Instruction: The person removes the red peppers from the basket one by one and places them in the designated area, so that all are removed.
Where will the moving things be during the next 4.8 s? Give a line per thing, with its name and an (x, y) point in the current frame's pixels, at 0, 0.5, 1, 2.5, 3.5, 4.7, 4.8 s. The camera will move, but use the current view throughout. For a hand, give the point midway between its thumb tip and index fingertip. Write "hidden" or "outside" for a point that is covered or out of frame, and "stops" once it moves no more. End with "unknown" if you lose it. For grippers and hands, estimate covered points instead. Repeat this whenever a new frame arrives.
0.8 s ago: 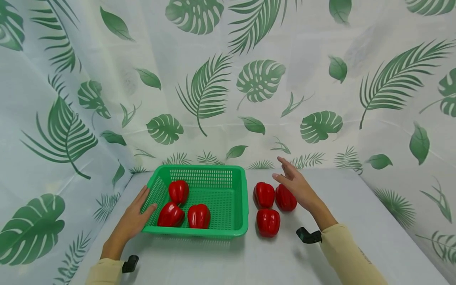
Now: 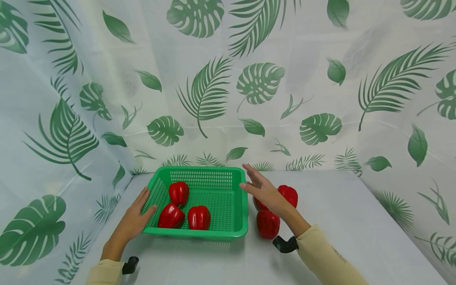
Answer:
right hand: (250, 174) (231, 181) (219, 190) (205, 209) (210, 215) stops

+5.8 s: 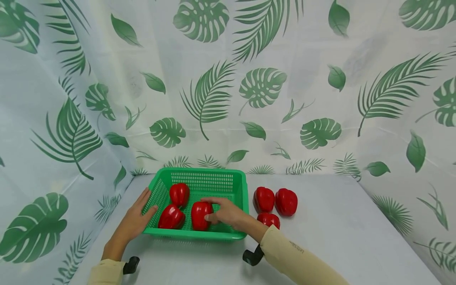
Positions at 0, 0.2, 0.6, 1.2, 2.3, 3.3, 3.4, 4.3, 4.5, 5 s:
red bell pepper: (202, 216) (203, 214) (210, 209) (225, 203) (266, 201) (296, 216) (298, 217) (299, 229) (299, 228) (295, 225)
right hand: (211, 209) (212, 207) (220, 201) (237, 196) (276, 196) (307, 210) (310, 211) (307, 223) (306, 223) (306, 218)

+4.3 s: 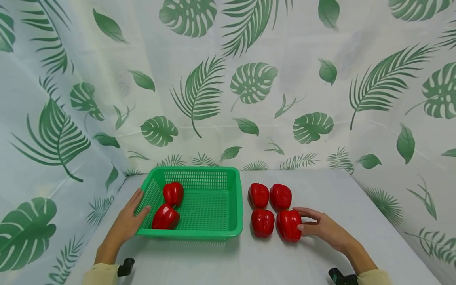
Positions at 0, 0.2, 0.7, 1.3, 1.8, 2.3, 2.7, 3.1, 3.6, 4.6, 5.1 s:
right hand: (301, 218) (300, 218) (300, 213) (299, 194) (280, 183) (261, 177) (244, 173) (234, 172) (220, 169) (193, 167) (184, 168)

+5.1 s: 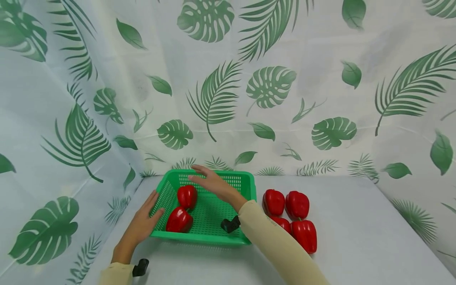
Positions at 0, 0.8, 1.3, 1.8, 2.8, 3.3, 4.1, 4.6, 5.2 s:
red bell pepper: (187, 197) (187, 197) (187, 197) (187, 197) (189, 197) (190, 193) (193, 182) (202, 179) (214, 175)
right hand: (198, 172) (193, 180) (194, 186) (194, 190) (198, 190) (199, 185) (204, 174) (212, 169) (224, 166)

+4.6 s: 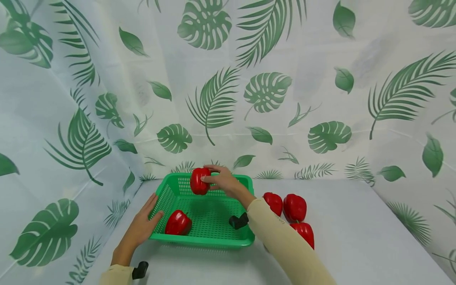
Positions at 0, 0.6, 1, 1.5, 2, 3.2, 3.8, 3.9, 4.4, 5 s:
red bell pepper: (200, 181) (212, 178) (223, 177) (238, 178) (254, 179) (298, 186) (315, 194) (317, 195) (325, 204) (323, 212)
right hand: (210, 172) (222, 169) (234, 168) (249, 168) (264, 170) (308, 177) (325, 183) (327, 184) (334, 193) (330, 202)

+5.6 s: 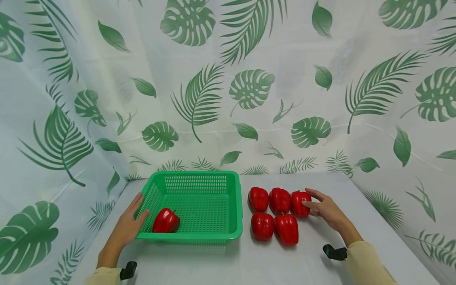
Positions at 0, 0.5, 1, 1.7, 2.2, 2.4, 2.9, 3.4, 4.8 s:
right hand: (311, 195) (311, 190) (311, 175) (293, 170) unknown

